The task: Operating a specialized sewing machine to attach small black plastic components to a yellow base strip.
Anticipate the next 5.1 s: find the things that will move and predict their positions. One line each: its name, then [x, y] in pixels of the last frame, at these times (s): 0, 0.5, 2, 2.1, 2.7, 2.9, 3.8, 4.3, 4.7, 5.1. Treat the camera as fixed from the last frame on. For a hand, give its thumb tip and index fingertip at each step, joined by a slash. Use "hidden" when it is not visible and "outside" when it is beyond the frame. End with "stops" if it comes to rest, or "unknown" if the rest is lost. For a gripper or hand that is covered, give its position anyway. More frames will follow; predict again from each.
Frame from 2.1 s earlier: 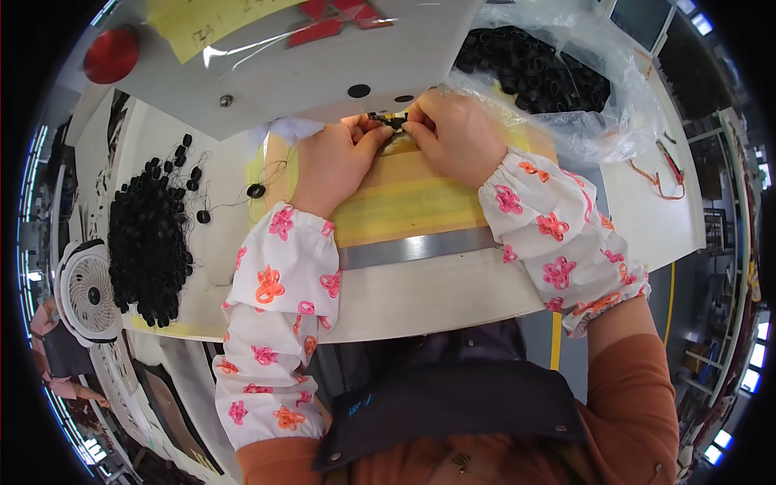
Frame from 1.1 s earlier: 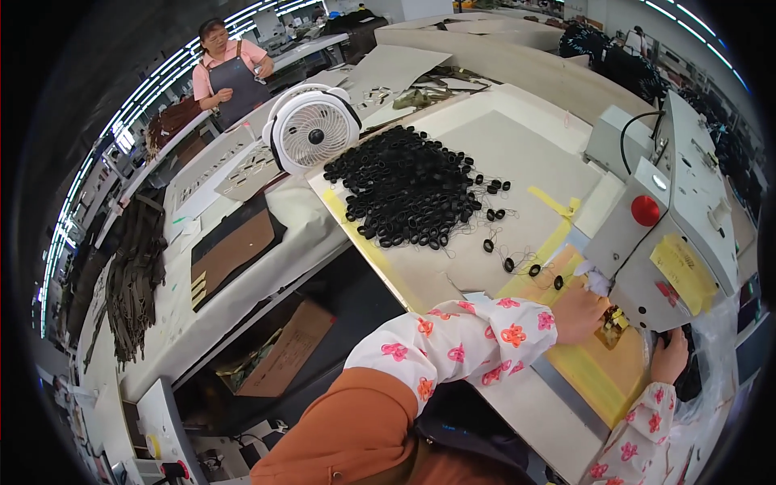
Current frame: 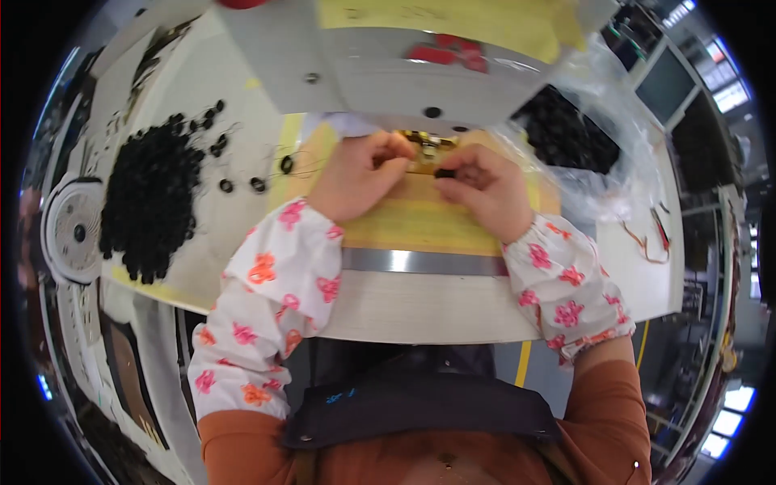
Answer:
small black loop: [445, 173] [404, 185] [433, 153] [433, 152] [434, 153] [431, 153] [448, 152] [452, 168] [425, 242] [431, 176]
left hand: [405, 163]/[408, 159] [427, 196]/[419, 190] [425, 156]/[414, 153] [425, 156]/[413, 154] [422, 154]/[404, 155] [419, 159]/[401, 154] [426, 155]/[416, 150] [438, 207]/[446, 204] [437, 178]/[435, 179] [425, 184]/[424, 169]
right hand: [442, 184]/[446, 167] [440, 198]/[434, 178] [447, 158]/[451, 151] [448, 158]/[451, 151] [452, 158]/[461, 156] [450, 158]/[462, 157] [459, 163]/[473, 163] [450, 171]/[456, 170] [431, 243]/[429, 229] [436, 177]/[440, 174]

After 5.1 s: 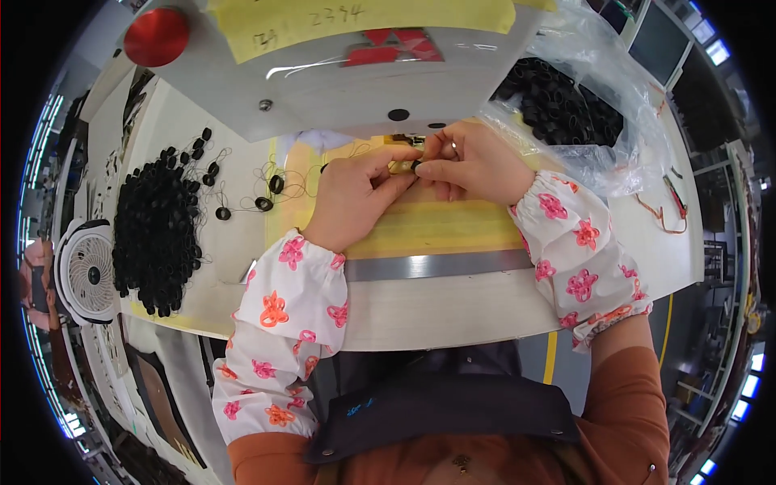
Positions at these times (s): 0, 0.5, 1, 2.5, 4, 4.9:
small black loop: [417, 167] [417, 146] [418, 147] [415, 142] [326, 167] [326, 167]
left hand: [411, 177]/[409, 161] [410, 156]/[397, 155] [414, 147]/[398, 156] [412, 144]/[386, 158] [405, 144]/[395, 124] [404, 141]/[394, 140]
right hand: [421, 167]/[426, 164] [432, 148]/[436, 141] [437, 149]/[442, 145] [429, 142]/[436, 138] [518, 105]/[523, 96] [441, 156]/[438, 143]

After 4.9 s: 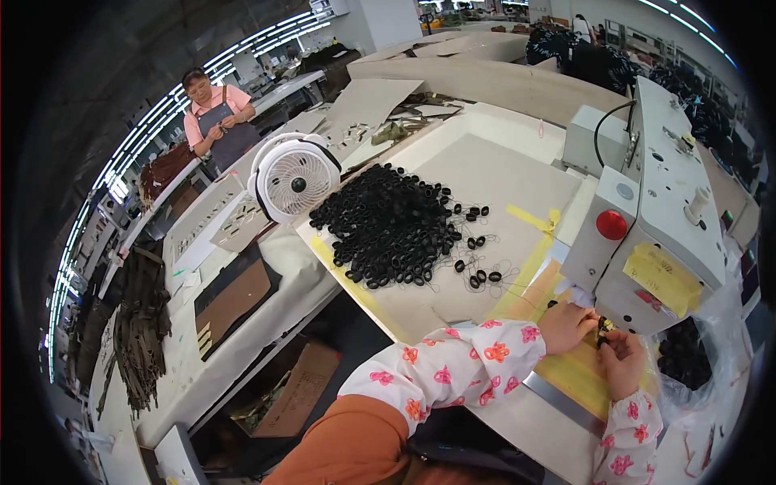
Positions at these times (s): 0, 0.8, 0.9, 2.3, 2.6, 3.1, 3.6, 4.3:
left hand: [594, 324]/[587, 319] [572, 332]/[580, 334] [574, 336]/[581, 339] [587, 343]/[584, 334] [589, 340]/[589, 329] [594, 330]/[588, 325] [593, 330]/[581, 322] [592, 326]/[581, 323]

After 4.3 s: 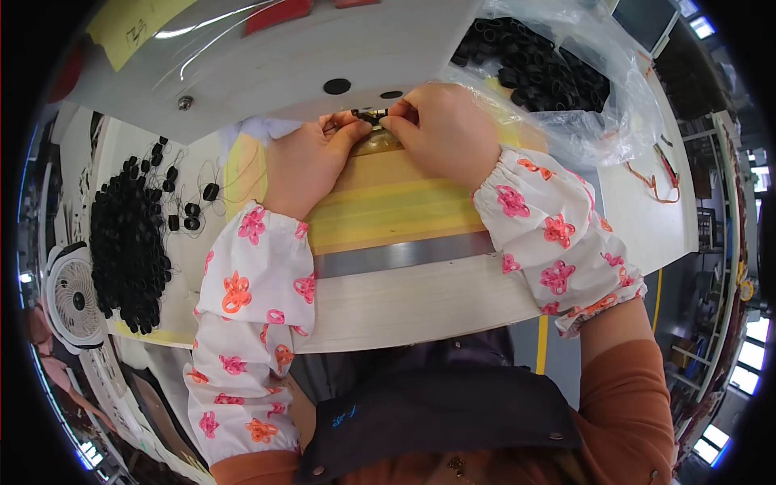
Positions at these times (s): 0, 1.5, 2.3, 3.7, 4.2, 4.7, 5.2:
small black loop: [211, 192] [211, 192] [211, 192] [211, 192] [211, 192] [206, 191] [195, 197]
small black loop: hidden [280, 159] hidden hidden hidden [199, 203] [197, 201]
small black loop: [375, 119] [385, 141] [381, 122] [385, 122] [366, 110] [261, 182] [261, 182]
left hand: [364, 123]/[354, 128] [370, 152]/[367, 141] [373, 131]/[360, 130] [373, 134]/[357, 135] [360, 119]/[349, 123] [283, 143]/[276, 162] [376, 129]/[362, 114]
right hand: [392, 119]/[404, 112] [389, 146]/[398, 137] [398, 121]/[402, 115] [403, 120]/[408, 116] [389, 114]/[399, 111] [481, 55]/[486, 51] [515, 66]/[503, 51]

